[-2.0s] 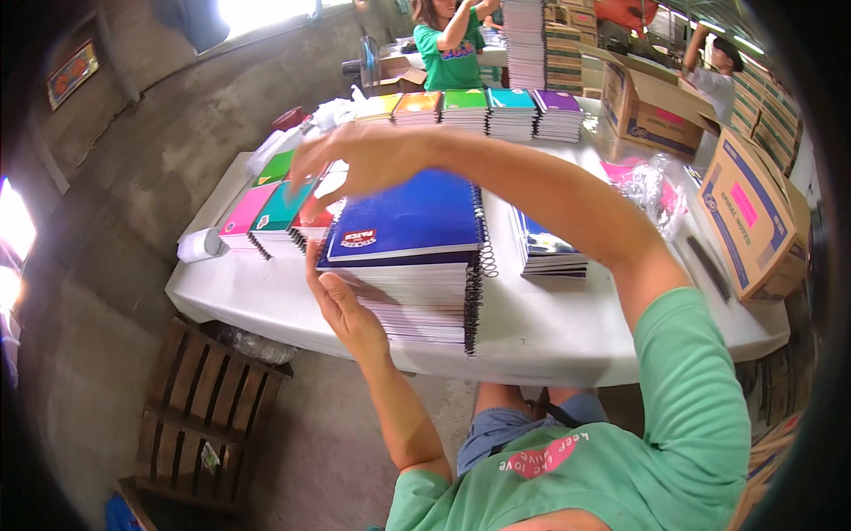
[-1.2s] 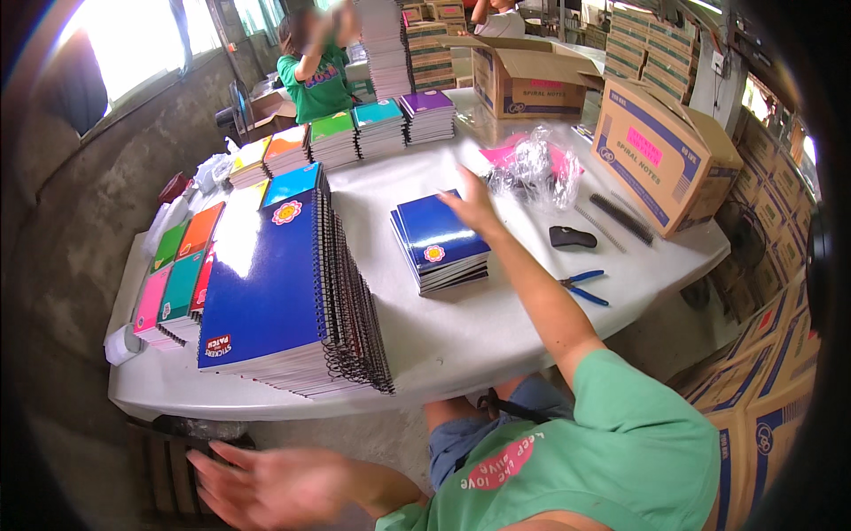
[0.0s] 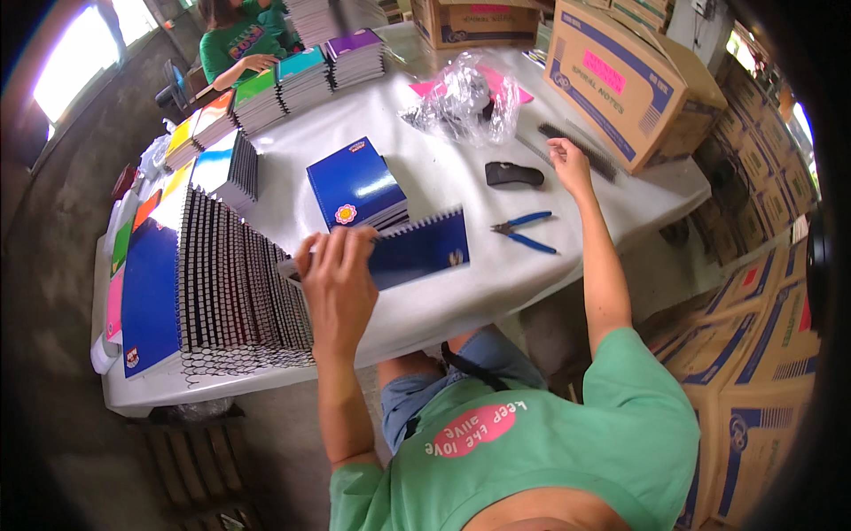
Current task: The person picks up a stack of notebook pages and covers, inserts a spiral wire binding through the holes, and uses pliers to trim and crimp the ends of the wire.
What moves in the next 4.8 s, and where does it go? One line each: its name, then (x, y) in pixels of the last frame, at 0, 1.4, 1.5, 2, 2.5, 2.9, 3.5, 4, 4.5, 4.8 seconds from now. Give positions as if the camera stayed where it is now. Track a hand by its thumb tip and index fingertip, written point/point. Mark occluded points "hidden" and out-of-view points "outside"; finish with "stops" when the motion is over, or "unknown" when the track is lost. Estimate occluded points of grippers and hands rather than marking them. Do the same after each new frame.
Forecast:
blue notebook: (406, 252) (420, 279) (420, 278) (421, 276) (416, 277) (417, 281) (414, 286) (423, 283) (415, 283) (410, 277)
spiral wire coil: (535, 150) (490, 230) (487, 229) (489, 221) (493, 241) (538, 221) (499, 279) (515, 278) (506, 269) (480, 265)
black rubber pad tool: (513, 174) (513, 174) (513, 174) (513, 174) (513, 174) (513, 174) (511, 176) (509, 233) (497, 264) (441, 237)
left hand: (359, 248)/(365, 237) (418, 270)/(411, 242) (418, 269)/(411, 242) (420, 267)/(415, 240) (421, 267)/(414, 238) (444, 265)/(414, 263) (460, 281)/(421, 277) (461, 272)/(415, 275) (465, 280)/(410, 243) (456, 273)/(397, 235)
right hand: (548, 156)/(547, 144) (488, 233)/(475, 221) (484, 234)/(469, 224) (487, 233)/(471, 224) (490, 247)/(476, 247) (485, 247)/(475, 237) (532, 184)/(520, 174) (509, 248)/(499, 236) (488, 248)/(469, 246) (481, 234)/(459, 228)

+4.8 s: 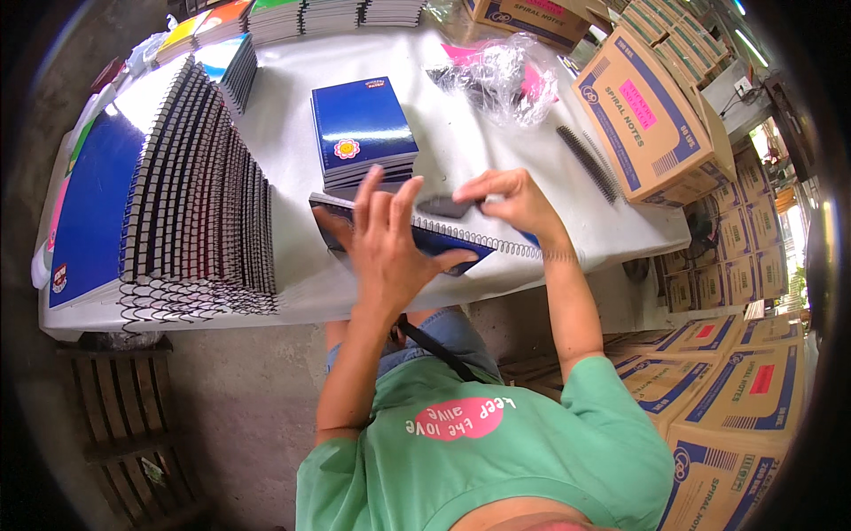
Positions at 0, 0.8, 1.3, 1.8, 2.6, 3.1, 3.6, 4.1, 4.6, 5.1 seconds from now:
blue notebook: (415, 239) (412, 246) (414, 242) (415, 234) (422, 194) (435, 178) (432, 191) (493, 234) (76, 143) (117, 167)
spiral wire coil: (499, 246) (453, 242) (431, 225) (422, 210) (427, 176) (439, 168) (433, 151) (466, 153) hidden (75, 189)
black rubber pad tool: (455, 204) (451, 220) (386, 188) (502, 141) (518, 159) stops
blue-handled pliers: (529, 238) (529, 238) (529, 238) (529, 238) (450, 238) (437, 282) (512, 227) (521, 220) (529, 214) (529, 214)
left hand: (460, 247)/(414, 188) (418, 236)/(360, 206) (413, 234)/(330, 185) (366, 194)/(349, 204) (398, 220)/(388, 191) (404, 227)/(404, 198) (321, 222)/(290, 187) (280, 312)/(246, 287) unknown
right hand: (492, 214)/(474, 201) (442, 214)/(418, 202) (416, 200)/(391, 178) (511, 166)/(502, 137) (442, 270)/(441, 224) (454, 276)/(428, 259) (509, 243)/(510, 218) (611, 216)/(583, 161) (179, 21)/outside (179, 53)/(188, 55)

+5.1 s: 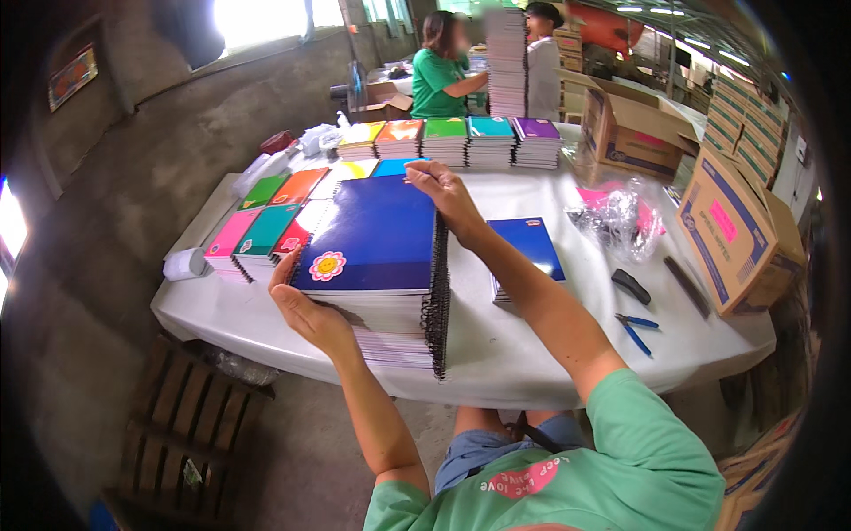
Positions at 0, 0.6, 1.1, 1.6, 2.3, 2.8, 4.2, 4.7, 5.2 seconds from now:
blue notebook: (529, 246) (529, 246) (529, 246) (530, 252) (571, 324) (572, 343) stops
spiral wire coil: hidden hidden hidden hidden hidden (677, 275) (629, 331) (624, 368) (625, 362)
black rubber pad tool: (632, 285) (632, 285) (632, 285) (632, 285) (632, 285) (632, 285) (632, 285) (621, 282) (607, 341)
left hand: (273, 288)/(291, 255) (256, 296)/(283, 255) (244, 427)/(207, 363) (517, 297)/(495, 276) (552, 315)/(568, 306) (570, 344)/(582, 320) (574, 334)/(574, 313) (580, 349)/(574, 334) (598, 356)/(572, 340)
right hand: (413, 170)/(409, 170) (409, 183)/(404, 172) (503, 191)/(510, 176) (551, 261)/(563, 257) (667, 285)/(677, 268) (680, 266)/(677, 264) (618, 332)/(612, 312) (629, 297)/(626, 281) (612, 345)/(606, 335)

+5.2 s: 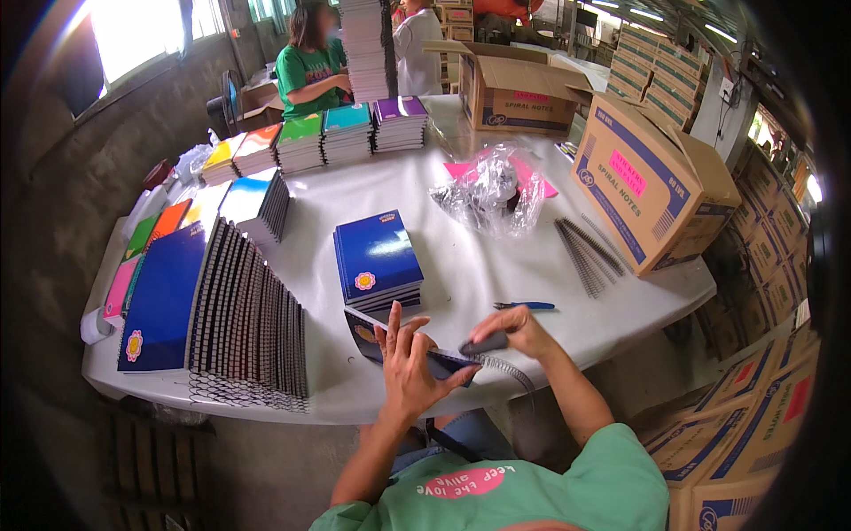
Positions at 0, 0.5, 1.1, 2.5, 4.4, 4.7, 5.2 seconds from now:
blue notebook: (428, 358) (430, 360) (427, 358) (437, 355) (437, 311) (443, 310) (432, 290)
spiral wire coil: (505, 369) (505, 370) (493, 358) (458, 342) (431, 294) (440, 295) (437, 282)
black rubber pad tool: (485, 342) (500, 327) (462, 321) (407, 315) (512, 274) stops
blue-handled pliers: (524, 307) (524, 307) (524, 307) (524, 307) (420, 358) (403, 359) (414, 387)
left hand: (470, 365)/(432, 353) (471, 367)/(432, 342) (471, 367)/(417, 316) (426, 342)/(372, 311) (401, 329)/(390, 319) (406, 331)/(391, 312) (401, 338)/(399, 325)
right hand: (493, 346)/(482, 337) (486, 341)/(476, 334) (471, 340)/(459, 329) (427, 314)/(408, 301) (444, 372)/(435, 335) (434, 374)/(425, 335) (437, 394)/(427, 369)

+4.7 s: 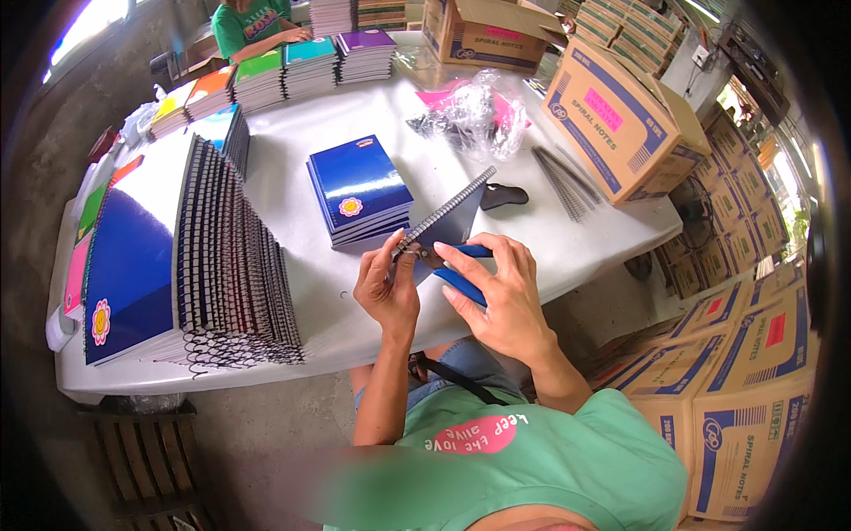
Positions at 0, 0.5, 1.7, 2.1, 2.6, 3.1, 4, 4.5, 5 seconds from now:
blue notebook: (449, 226) (443, 203) (525, 236) (499, 259) (442, 275) (444, 272) (490, 219) (451, 103) (137, 174)
spiral wire coil: (445, 210) (443, 195) (494, 202) (482, 238) (424, 262) (429, 259) (503, 153) (406, 139) (319, 163)
blue-handled pliers: (452, 265) (454, 299) hidden (525, 249) stops
left hand: (409, 252)/(395, 231) (408, 259)/(411, 241) (400, 251)/(384, 245) (387, 264)/(372, 256) (409, 293)/(371, 273) (420, 285)/(381, 257) (457, 339)/(410, 293) (118, 398)/(92, 387) (102, 345)/(83, 318)
right hand: (454, 292)/(444, 248) (463, 312)/(442, 289) (608, 260)/(607, 220) (537, 283)/(537, 263) (474, 293)/(488, 264) (473, 287)/(492, 254) (531, 230)/(527, 207) (477, 13)/outside (40, 266)/(44, 246)

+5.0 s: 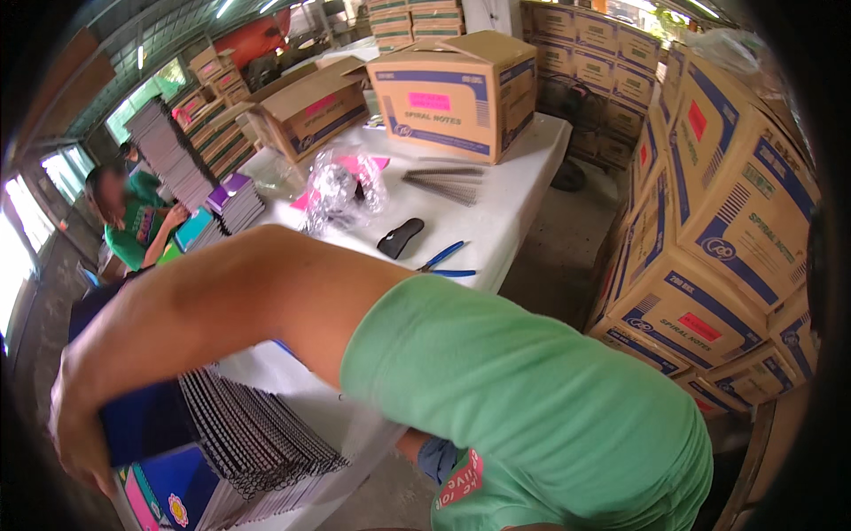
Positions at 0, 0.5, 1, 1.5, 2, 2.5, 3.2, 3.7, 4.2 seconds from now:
blue notebook: (140, 405) (168, 481) (178, 456) (165, 447) stops
blue notebook: (292, 307) (292, 307) (292, 307) (292, 307) (302, 299) (303, 276) (381, 340) (388, 336) (390, 341)
spiral wire coil: (246, 326) (196, 410) (214, 390) (200, 422) (200, 422) hidden hidden hidden hidden
spiral wire coil: hidden hidden hidden hidden hidden hidden (432, 195) (429, 252) (420, 291)
left hand: (191, 530)/(167, 523) outside outside/(171, 522) outside (324, 320)/(292, 328) (272, 309)/(272, 303) (366, 351)/(366, 336) (390, 336)/(378, 320) (405, 318)/(384, 332)
right hand: (113, 498)/(106, 486) (124, 353)/(129, 332) (148, 339)/(141, 347) (227, 290)/(223, 261) (321, 293)/(331, 282) (336, 279)/(349, 264) (416, 192)/(412, 188) (427, 262)/(417, 257) (434, 297)/(417, 292)

